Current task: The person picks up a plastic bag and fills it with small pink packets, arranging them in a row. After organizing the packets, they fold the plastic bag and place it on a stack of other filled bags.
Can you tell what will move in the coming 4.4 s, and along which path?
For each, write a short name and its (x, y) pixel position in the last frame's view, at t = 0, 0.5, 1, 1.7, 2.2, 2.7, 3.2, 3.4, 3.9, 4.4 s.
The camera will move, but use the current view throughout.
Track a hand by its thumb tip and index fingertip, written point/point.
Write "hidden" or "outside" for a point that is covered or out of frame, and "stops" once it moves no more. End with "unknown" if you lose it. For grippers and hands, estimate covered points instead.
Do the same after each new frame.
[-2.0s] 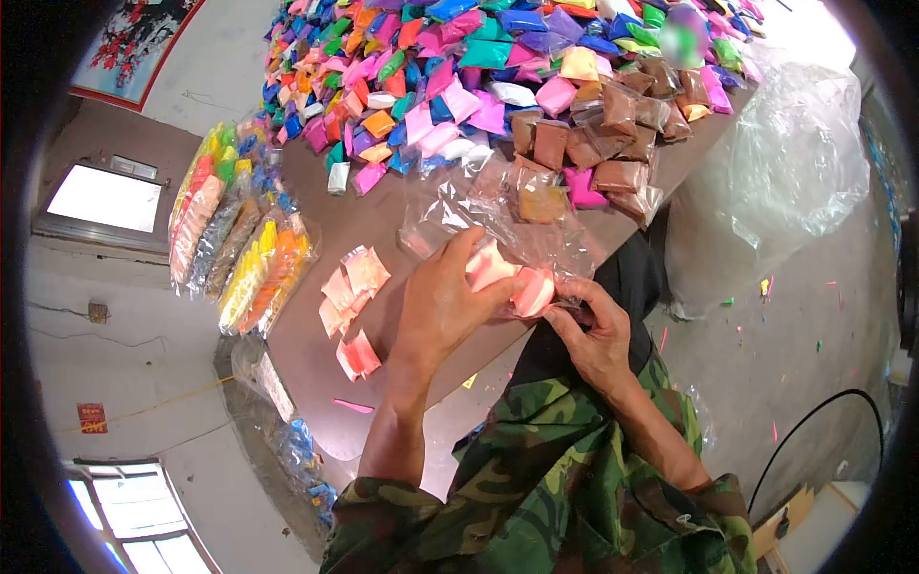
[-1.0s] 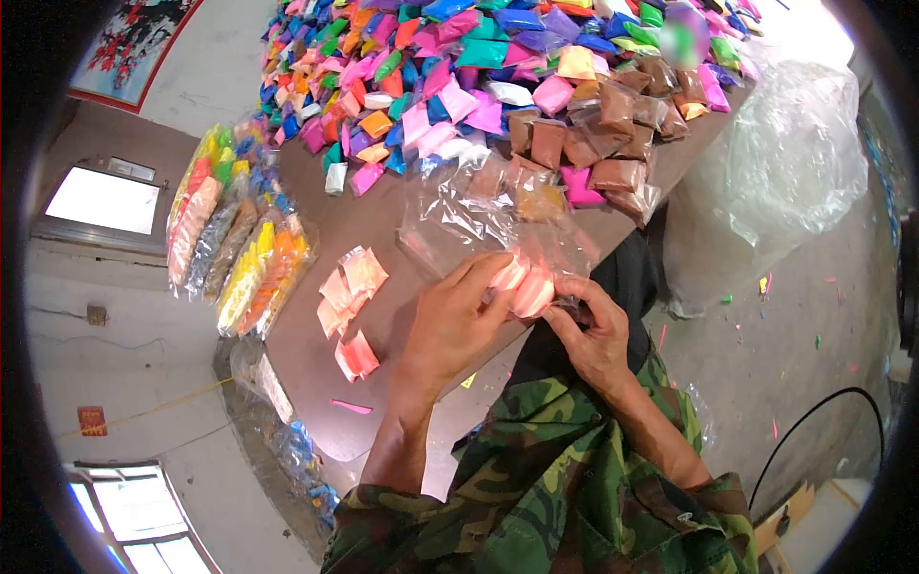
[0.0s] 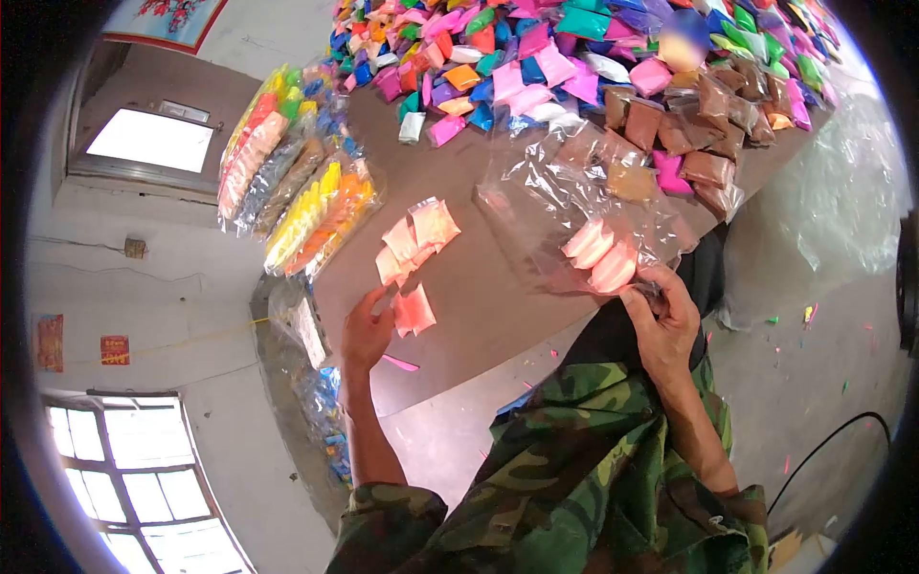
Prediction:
small pink packets: (414, 311) (424, 316) (430, 320) (444, 318) (524, 225) (574, 213) (584, 218) (585, 223) (568, 226) (566, 227)
left hand: (389, 310)/(385, 297) (403, 322)/(399, 312) (413, 328)/(401, 319) (439, 310)/(424, 302) (520, 235)/(491, 199) (571, 222)/(559, 194) (575, 222)/(564, 196) (569, 218)/(557, 195) (384, 242)/(379, 227) (406, 250)/(403, 235)

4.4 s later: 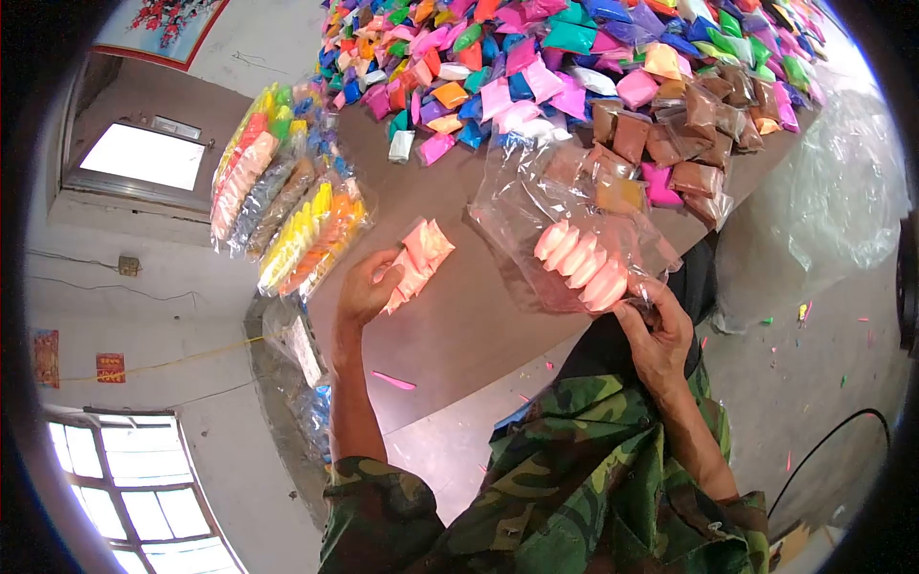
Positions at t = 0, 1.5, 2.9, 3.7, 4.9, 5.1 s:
small pink packets: (406, 268) (525, 215) (531, 227) (528, 234) stops
small pink packets: (429, 244) (429, 244) (429, 244) (435, 253) (465, 200) (515, 183)
left hand: (399, 270)/(396, 254) (536, 231)/(511, 205) (530, 225)/(520, 207) (425, 243)/(424, 235) (455, 188)/(433, 177) (519, 181)/(493, 157)

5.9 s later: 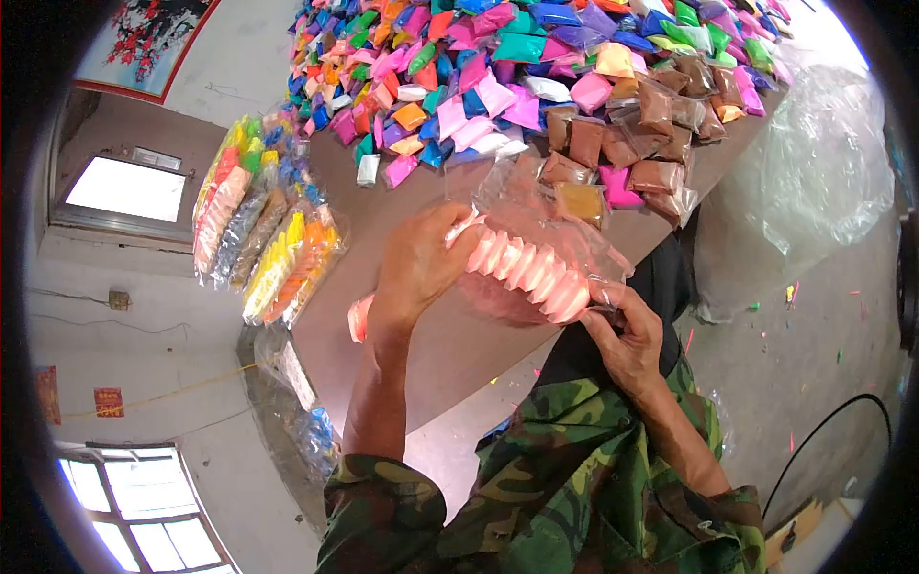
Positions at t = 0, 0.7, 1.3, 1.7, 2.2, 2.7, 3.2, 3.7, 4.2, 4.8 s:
small pink packets: (359, 319) (367, 320) (368, 320) (371, 320) (377, 327) (441, 187) (450, 197) (457, 207) (459, 212) (448, 240)
left hand: (477, 231)/(465, 216) (352, 307)/(348, 305) (354, 303)/(354, 301) (360, 310)/(365, 304) (375, 323)/(368, 311) (462, 192)/(430, 167) (470, 207)/(442, 185) (470, 218)/(446, 192) (444, 207)/(432, 202) (435, 234)/(423, 234)

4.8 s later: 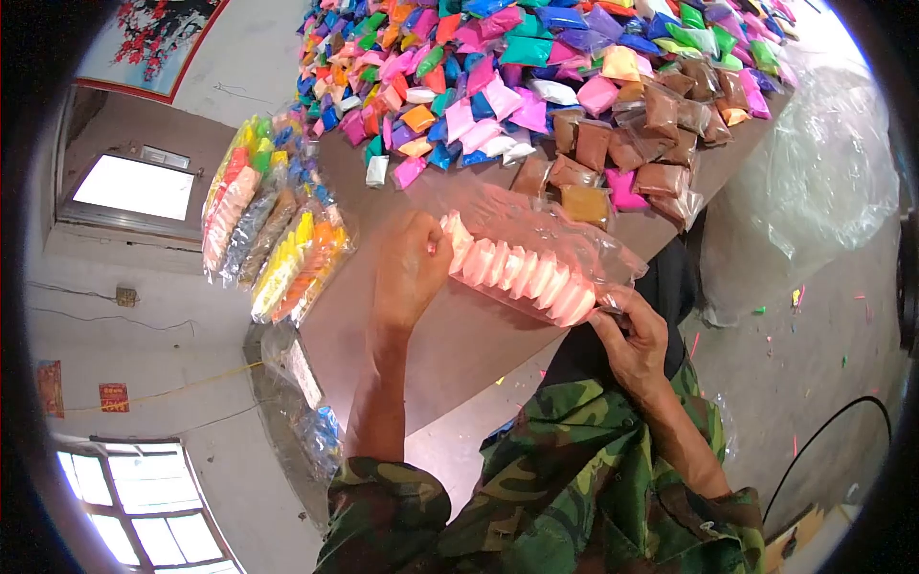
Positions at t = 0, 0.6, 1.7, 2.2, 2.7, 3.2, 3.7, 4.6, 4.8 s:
clear plastic bag: (526, 258) (521, 261) (486, 277) (489, 279) (490, 282) (496, 281) stops
small pink packets: (455, 241) (448, 243) (418, 286) (420, 295) (421, 301) (430, 304) (424, 303) (435, 304) (437, 304)
left hand: (443, 235)/(431, 235) (424, 215)/(425, 217) (408, 304)/(404, 277) (408, 306)/(413, 295) (417, 306)/(416, 292) (430, 306)/(425, 298) (419, 300)/(412, 289) (441, 311)/(433, 302) (443, 311)/(438, 306)
right hand: (590, 319)/(600, 296) (593, 318)/(598, 300) (593, 281)/(591, 266) (593, 283)/(592, 271) (592, 286)/(589, 273) stops

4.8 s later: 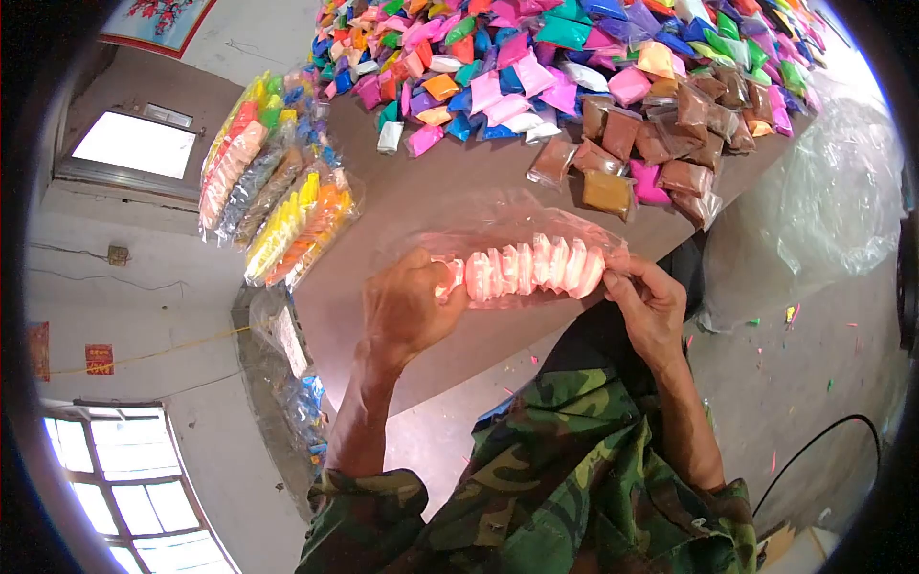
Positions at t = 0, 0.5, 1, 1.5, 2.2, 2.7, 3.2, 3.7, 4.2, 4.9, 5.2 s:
clear plastic bag: (514, 258) (515, 260) (514, 260) (512, 262) (510, 256) (490, 270) (488, 269) (494, 263) stops
small pink packets: (448, 277) (449, 277) (440, 275) (440, 278) (430, 279) (414, 302) stops
left hand: (454, 285)/(448, 280) (443, 274)/(441, 272) (431, 279)/(428, 274) (429, 272)/(420, 264) (442, 304)/(419, 251) (433, 293)/(426, 276) (424, 292)/(400, 271) (512, 317)/(500, 246) (549, 308)/(531, 215) (574, 305)/(565, 242) (529, 309)/(515, 247)
right hand: (610, 279)/(607, 260) (613, 278)/(608, 259) (613, 280)/(608, 261) (613, 280)/(609, 260) (613, 260)/(608, 248) (594, 247)/(590, 235) (588, 251)/(586, 248) stops

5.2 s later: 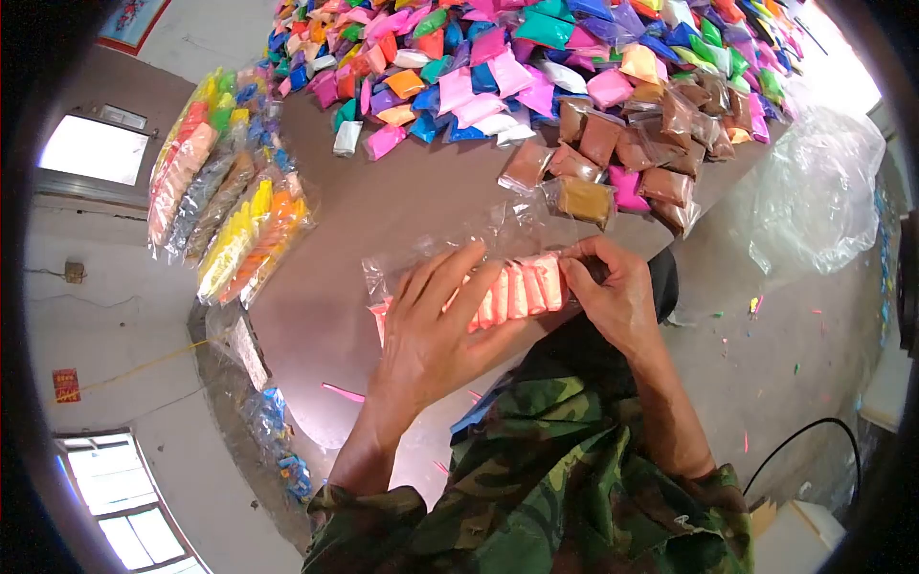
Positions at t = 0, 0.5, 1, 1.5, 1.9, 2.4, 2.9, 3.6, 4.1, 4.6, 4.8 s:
clear plastic bag: (474, 281) (479, 287) (471, 296) (472, 302) (469, 304) (465, 308) (465, 308) (473, 308) (467, 309) stops
small pink packets: (382, 320) (386, 329) (390, 337) (392, 349) (391, 353) hidden hidden hidden hidden hidden hidden
left hand: (510, 328)/(496, 266) (453, 287)/(427, 233) (411, 260)/(404, 250) (417, 311)/(400, 283) (414, 322)/(400, 310) (412, 321)/(407, 312) (408, 326)/(413, 316) (411, 331)/(423, 313) (408, 340)/(420, 314) (406, 342)/(417, 326) (407, 342)/(416, 325)
right hand: (569, 261)/(568, 257) (567, 262)/(569, 259) (565, 261)/(572, 257) (564, 262)/(572, 259) (566, 260)/(572, 259) (566, 258)/(570, 255) (567, 256)/(577, 238) (557, 275)/(565, 255) (475, 345)/(475, 295) (478, 339)/(476, 274) (483, 335)/(486, 278)

